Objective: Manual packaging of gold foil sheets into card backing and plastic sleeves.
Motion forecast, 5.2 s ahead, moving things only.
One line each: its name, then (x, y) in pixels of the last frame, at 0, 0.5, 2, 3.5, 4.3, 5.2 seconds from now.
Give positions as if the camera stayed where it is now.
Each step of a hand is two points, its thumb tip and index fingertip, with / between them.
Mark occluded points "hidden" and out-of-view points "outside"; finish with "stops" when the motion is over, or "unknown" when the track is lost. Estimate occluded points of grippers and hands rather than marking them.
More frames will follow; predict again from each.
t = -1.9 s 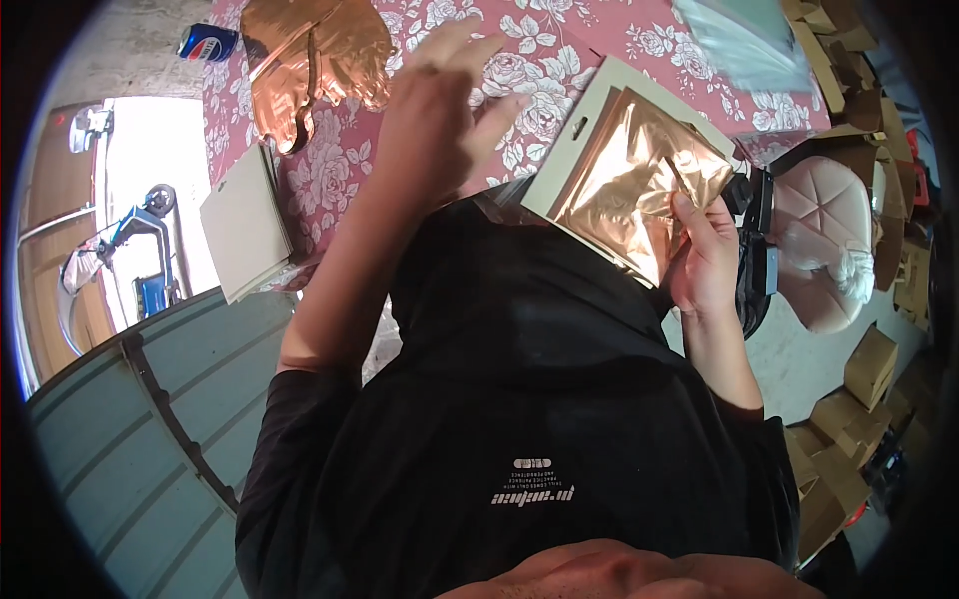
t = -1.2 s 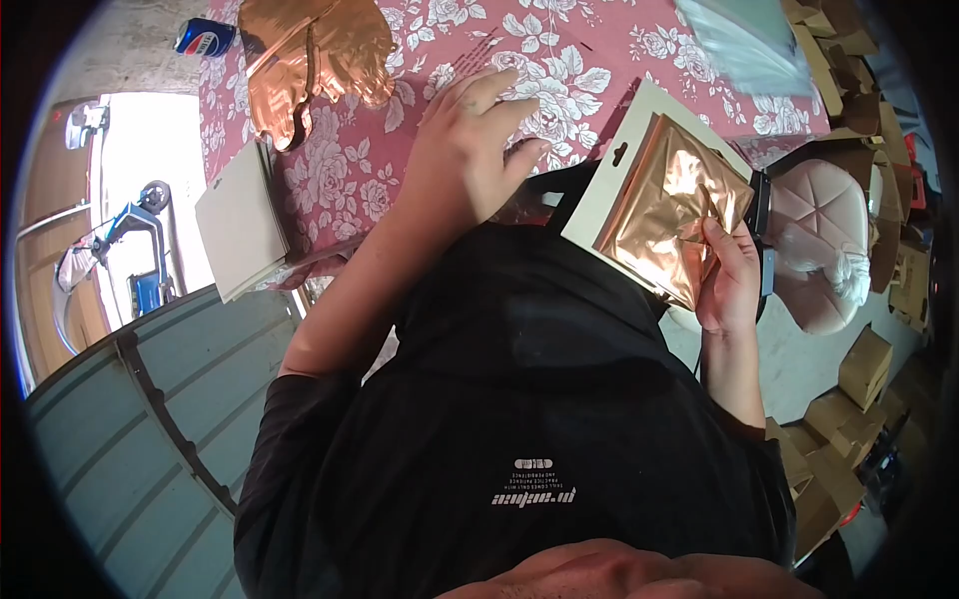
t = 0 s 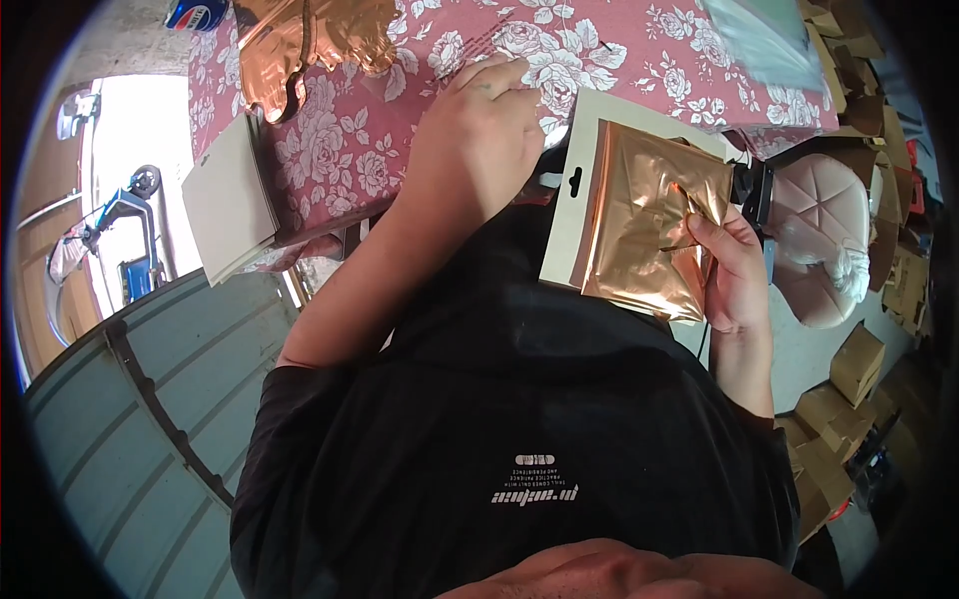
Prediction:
folded gold foil on cream backing card: (643, 211) (628, 172) (631, 146) (605, 115) (570, 75) (545, 83)
clear plastic sleeve with printed warning: (536, 105) (525, 93) (470, 94) (453, 73) (390, 43) (410, 39)
left hand: (529, 110)/(536, 97) (544, 115)/(541, 107) (535, 150)/(523, 134) (501, 138)/(479, 128) (515, 100)/(516, 54) (469, 94)/(501, 65)
right hand: (696, 218)/(687, 193) (678, 187)/(672, 166) (682, 152)/(680, 145) (652, 130)/(647, 113) (642, 111)/(644, 86) (603, 136)/(591, 125)

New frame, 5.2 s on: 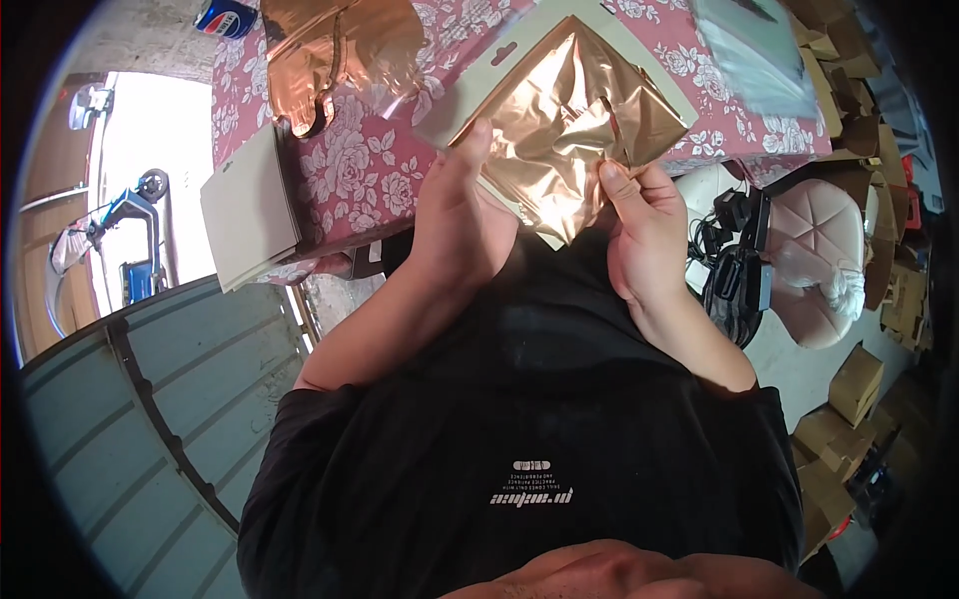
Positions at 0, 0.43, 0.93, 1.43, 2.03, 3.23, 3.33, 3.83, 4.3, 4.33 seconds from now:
folded gold foil on cream backing card: (562, 117) (559, 127) (560, 137) (559, 133) (556, 144) (539, 130) (538, 130) (552, 130) stops
clear plastic sleeve with printed warning: (444, 69) (456, 76) (463, 89) (463, 86) (473, 95) (454, 89) (452, 88) (458, 87) stops
left hand: (495, 124)/(523, 99) (474, 125)/(517, 101) (481, 134)/(519, 110) (494, 151)/(521, 139) (497, 178)/(526, 155) (503, 198)/(515, 166) (507, 200)/(522, 173) (478, 169)/(487, 134) (481, 176)/(488, 150) (480, 176)/(489, 151)
right hand: (612, 167)/(601, 157) (605, 178)/(597, 173) (613, 201)/(592, 202) (609, 187)/(593, 191) (632, 166)/(616, 164) (588, 186)/(590, 165) (599, 185)/(595, 167) (612, 182)/(598, 180) (575, 200)/(574, 193) (577, 197)/(576, 190)

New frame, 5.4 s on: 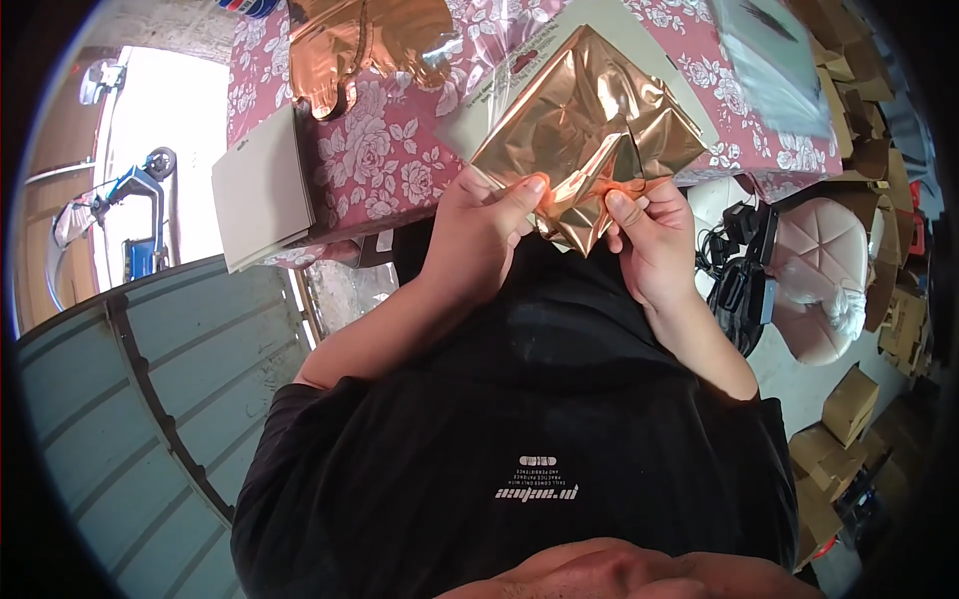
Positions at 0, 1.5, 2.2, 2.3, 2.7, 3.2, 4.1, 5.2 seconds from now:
folded gold foil on cream backing card: (581, 126) (619, 135) (584, 163) (579, 161) (593, 149) (594, 140) (578, 192) (580, 199)
clear plastic sleeve with printed warning: (501, 78) (515, 138) (520, 177) (515, 176) (515, 164) (539, 185) (531, 220) (536, 222)
left hand: (536, 180)/(538, 176) (451, 129)/(467, 93) (504, 157)/(503, 133) (493, 159)/(494, 140) (420, 126)/(432, 80) (525, 108)/(520, 105) (520, 164)/(528, 164) (542, 166)/(553, 159)
right hand: (615, 196)/(623, 201) (682, 179)/(674, 161) (639, 199)/(645, 136) (629, 197)/(639, 135) (659, 194)/(659, 162) (701, 137)/(666, 134) (664, 188)/(647, 176) (640, 202)/(633, 199)

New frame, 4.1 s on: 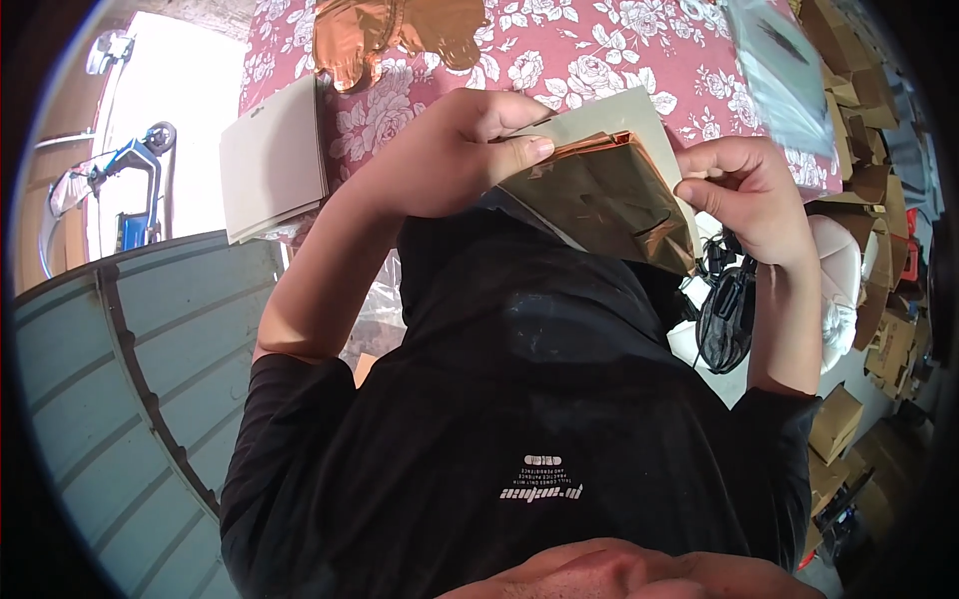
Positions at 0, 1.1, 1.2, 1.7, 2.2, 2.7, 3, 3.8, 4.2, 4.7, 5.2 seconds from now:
folded gold foil on cream backing card: (599, 183) (598, 191) (596, 192) (598, 179) (583, 155) (617, 117) (591, 102) (609, 96) (589, 95) (599, 98) (607, 104)
clear plastic sleeve with printed warning: (551, 207) (554, 210) (553, 210) (552, 199) (550, 180) (585, 121) (572, 114) (584, 109) (573, 110) (583, 110) (588, 110)
left hand: (547, 150)/(552, 153) (568, 154)/(576, 150) (572, 148)/(578, 143) (574, 141)/(577, 132) (554, 104)/(550, 123) (509, 133)/(447, 72) (548, 151)/(539, 117) (524, 134)/(522, 105) (536, 120)/(531, 75) (546, 153)/(544, 113) (488, 121)/(519, 96)
right hand: (680, 186)/(664, 174) (654, 199)/(647, 196) (653, 206)/(644, 196) (658, 179)/(633, 173) (648, 175)/(632, 156) (669, 151)/(664, 127) (650, 195)/(642, 128) (611, 181)/(622, 158) (597, 183)/(626, 136) (632, 156)/(634, 140) (632, 174)/(641, 139)

